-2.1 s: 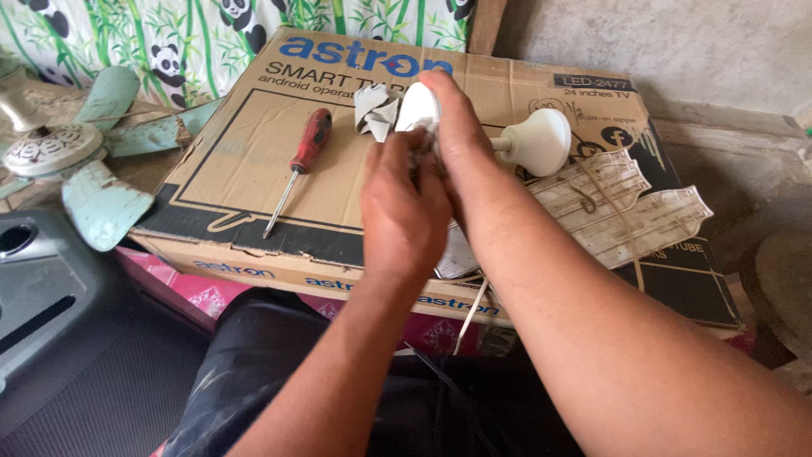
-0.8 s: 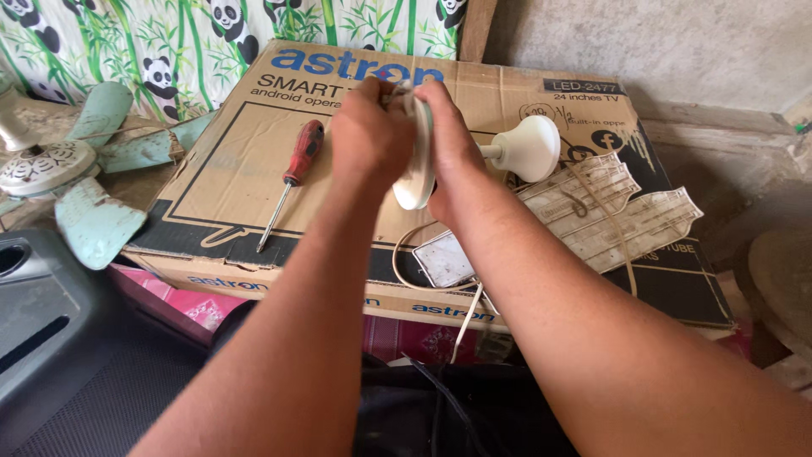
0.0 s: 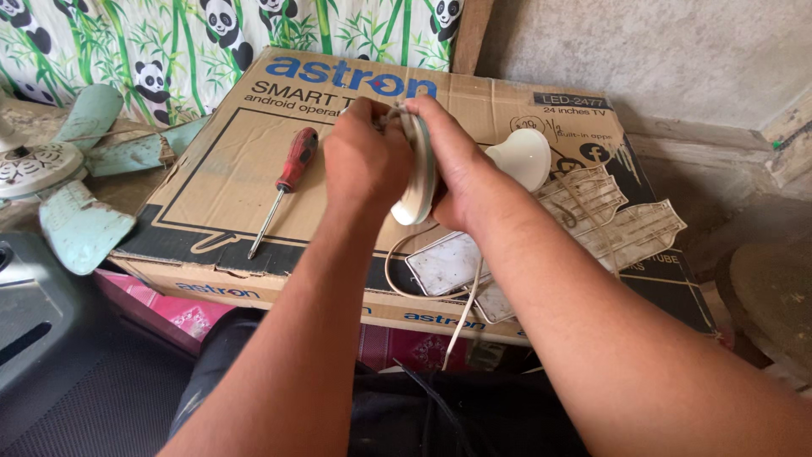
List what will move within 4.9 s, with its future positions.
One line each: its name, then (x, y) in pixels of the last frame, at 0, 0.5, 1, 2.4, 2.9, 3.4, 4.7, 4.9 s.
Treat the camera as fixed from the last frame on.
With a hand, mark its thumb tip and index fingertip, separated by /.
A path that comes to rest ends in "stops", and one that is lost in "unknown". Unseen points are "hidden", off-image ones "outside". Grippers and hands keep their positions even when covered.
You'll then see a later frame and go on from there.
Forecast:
white ceiling fan motor body: (419, 165) (408, 167) (414, 164) (398, 151) (400, 158) (396, 149) stops
dirty frayed white rag: (392, 117) (374, 181) (381, 114) (403, 191) (374, 115) (402, 187) (360, 146) (365, 159)
left hand: (393, 117)/(384, 116) (369, 183)/(364, 182) (378, 130)/(371, 122) (392, 211)/(396, 173) (370, 126)/(368, 117) (403, 214)/(401, 192) (374, 160)/(361, 166) (379, 175)/(372, 179)
right hand: (412, 98)/(383, 129) (416, 118)/(384, 133) (397, 100)/(374, 130) (385, 95)/(373, 126) (393, 86)/(364, 117) (387, 91)/(368, 127) (376, 88)/(359, 118) (381, 89)/(366, 118)

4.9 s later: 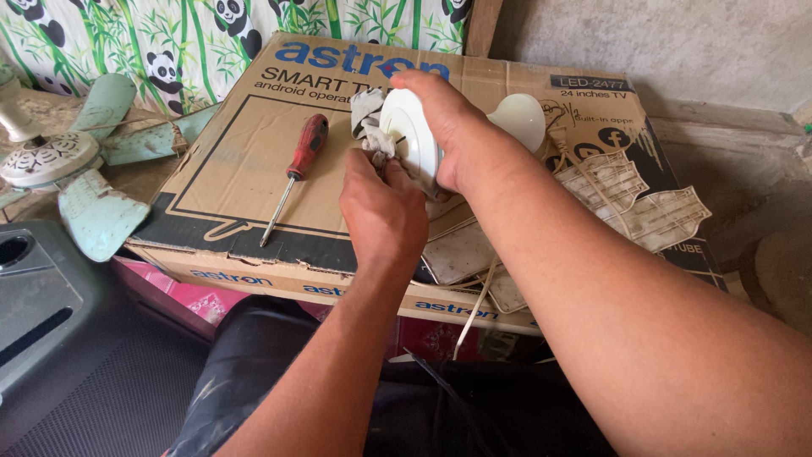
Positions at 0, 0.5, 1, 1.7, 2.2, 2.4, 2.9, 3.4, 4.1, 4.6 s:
white ceiling fan motor body: (412, 137) (421, 154) (410, 139) (400, 77) (407, 119) (412, 117) (449, 114) stops
dirty frayed white rag: (378, 145) (389, 95) (382, 173) (332, 159) (379, 159) (386, 156) (390, 146) (437, 130) (464, 244) (452, 222)
beige power cord with plug: (480, 302) (480, 302) (480, 302) (480, 302) (480, 302) (480, 302) (480, 302) (480, 302) (558, 242) (511, 223)
left hand: (392, 161)/(385, 165) (389, 110)/(380, 111) (395, 180)/(398, 186) (327, 152)/(334, 154) (378, 142)/(373, 144) (379, 138)/(371, 132) (391, 132)/(385, 136) (437, 127)/(419, 141) (454, 226)/(457, 242) (451, 202)/(444, 206)
right hand: (394, 72)/(378, 102) (399, 80)/(380, 118) (400, 82)/(382, 107) (373, 98)/(396, 70) (384, 153)/(394, 103) (392, 146)/(394, 109) (409, 149)/(401, 150) (616, 166)/(660, 157) (560, 209)/(557, 222) (490, 237)/(500, 227)

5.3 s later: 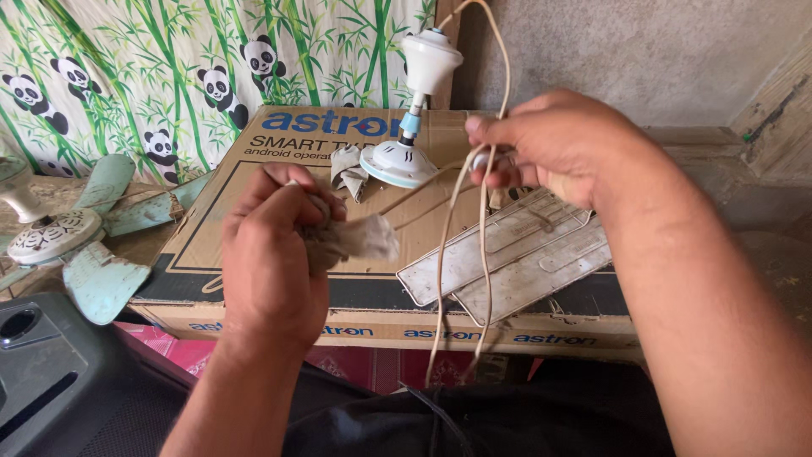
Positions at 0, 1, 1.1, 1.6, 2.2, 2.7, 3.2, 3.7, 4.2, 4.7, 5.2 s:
white ceiling fan motor body: (400, 161) (400, 161) (400, 161) (400, 161) (400, 161) (400, 161) (400, 161) (400, 161) (392, 154) (384, 159) (384, 154)
dirty frayed white rag: (345, 236) (385, 318) (352, 276) (294, 109) (263, 69) (349, 214) (367, 134) (342, 130) (312, 154) (292, 174) (267, 124)
beige power cord with plug: (472, 178) (382, 88) (359, 61) (369, 163) (389, 128) (355, 80) (328, 25) (270, 87) (263, 87) (282, 92) (297, 71)
left hand: (307, 197)/(307, 188) (379, 240)/(388, 266) (335, 196)/(351, 220) (273, 94)/(289, 85) (253, 50)/(271, 41) (381, 140)/(377, 159) (363, 24)/(366, 49) (329, 64)/(337, 78) (333, 109)/(327, 91) (327, 148)/(332, 127) (319, 109)/(326, 100)
right hand: (474, 124)/(477, 146) (498, 16)/(485, 23) (490, 25)/(481, 33) (415, 113)/(408, 127) (392, 106)/(377, 114) (395, 60)/(381, 53) (382, 26)/(368, 26) (393, 52)/(369, 85) (371, 103)/(426, 90) (371, 141)/(417, 90) (387, 133)/(404, 119)

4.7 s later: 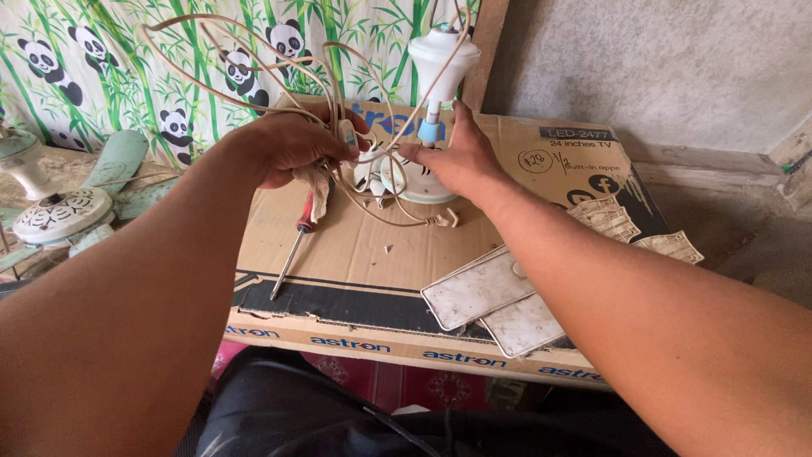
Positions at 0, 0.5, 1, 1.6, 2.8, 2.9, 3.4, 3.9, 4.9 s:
white ceiling fan motor body: (421, 175) (421, 170) (424, 171) (436, 172) (439, 169) (442, 169) (454, 161) stops
dirty frayed white rag: (316, 182) (294, 126) (297, 124) (286, 70) hidden hidden hidden (339, 136) (344, 147)
beige power cord with plug: (317, 95) (335, 70) (348, 79) (335, 73) (338, 76) (340, 79) (386, 112) (397, 121) (403, 120)
left hand: (356, 156)/(362, 133) (350, 113)/(357, 104) (353, 128)/(363, 105) (348, 118)/(362, 102) (362, 100)/(349, 89) (361, 99)/(346, 89) (360, 96)/(337, 91) (359, 121)/(359, 119) (353, 130)/(349, 122)
right hand: (401, 150)/(453, 98) (418, 142)/(437, 127) (419, 135)/(432, 123) (426, 130)/(441, 126) (430, 124)/(441, 120) (437, 122)/(446, 119) (446, 110)/(455, 107) stops

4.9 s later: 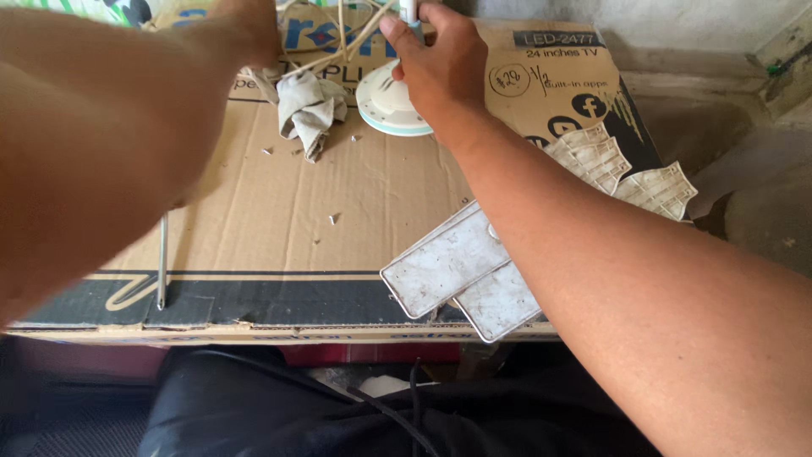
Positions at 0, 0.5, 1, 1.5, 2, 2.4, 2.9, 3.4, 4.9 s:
white ceiling fan motor body: (396, 98) (369, 112) (359, 124) (371, 132) (312, 73) (302, 91) (300, 104) (230, 139) (230, 139)
dirty frayed white rag: (263, 84) (317, 155) (312, 190) (290, 200) (282, 159) (234, 165) (267, 213) (247, 247) (18, 391)
crumpled grey cloth: (310, 109) (310, 109) (310, 109) (305, 112) (296, 106) (239, 95) (264, 139) (234, 175) outside
beige power cord with plug: (327, 44) (251, 45) stops
left hand: (270, 60)/(264, 48) (330, 102)/(312, 111) (335, 143)/(326, 148) (314, 142)/(310, 135) (296, 101)/(278, 92) (257, 105)/(244, 92) (283, 149)/(265, 127) (265, 178)/(238, 157) outside
right hand: (384, 23)/(398, 20) (382, 42)/(407, 35) (377, 52)/(391, 42) (370, 55)/(383, 34) outside (354, 27)/(362, 31) (394, 97)/(379, 70) (454, 115)/(461, 107) (14, 246)/(79, 198)

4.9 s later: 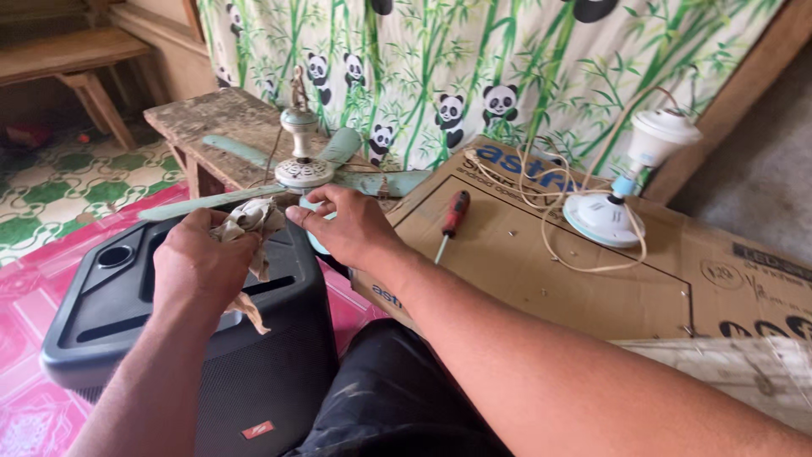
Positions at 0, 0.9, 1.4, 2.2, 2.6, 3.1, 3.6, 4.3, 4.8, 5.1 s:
white ceiling fan motor body: (605, 217) (605, 217) (605, 217) (481, 170) (499, 193) (511, 196) (505, 189) (510, 198) (508, 208) (510, 211)
dirty frayed white rag: (246, 305) (372, 235) (354, 291) (408, 240) (404, 239) (377, 241) stops
crumpled grey cloth: (251, 225) (153, 328) stops
beige power cord with plug: (543, 184) (543, 184) (403, 160) (450, 159) stops
left hand: (257, 237)/(228, 224) (380, 225)/(364, 211) (395, 221)/(378, 200) (397, 253)/(401, 227) (399, 249)/(399, 227) (424, 236)/(409, 208) (440, 224)/(428, 203) (441, 218)/(442, 208) (438, 259)/(431, 257) (448, 257)/(438, 255)
right hand: (290, 213)/(312, 200) (432, 222)/(432, 220) (475, 188)/(490, 187) (482, 130)/(484, 129) (498, 149)/(498, 149) (517, 161)/(516, 159) (510, 192)/(517, 169) (507, 166)/(510, 161) (505, 178)/(505, 171) (506, 181)/(507, 169)

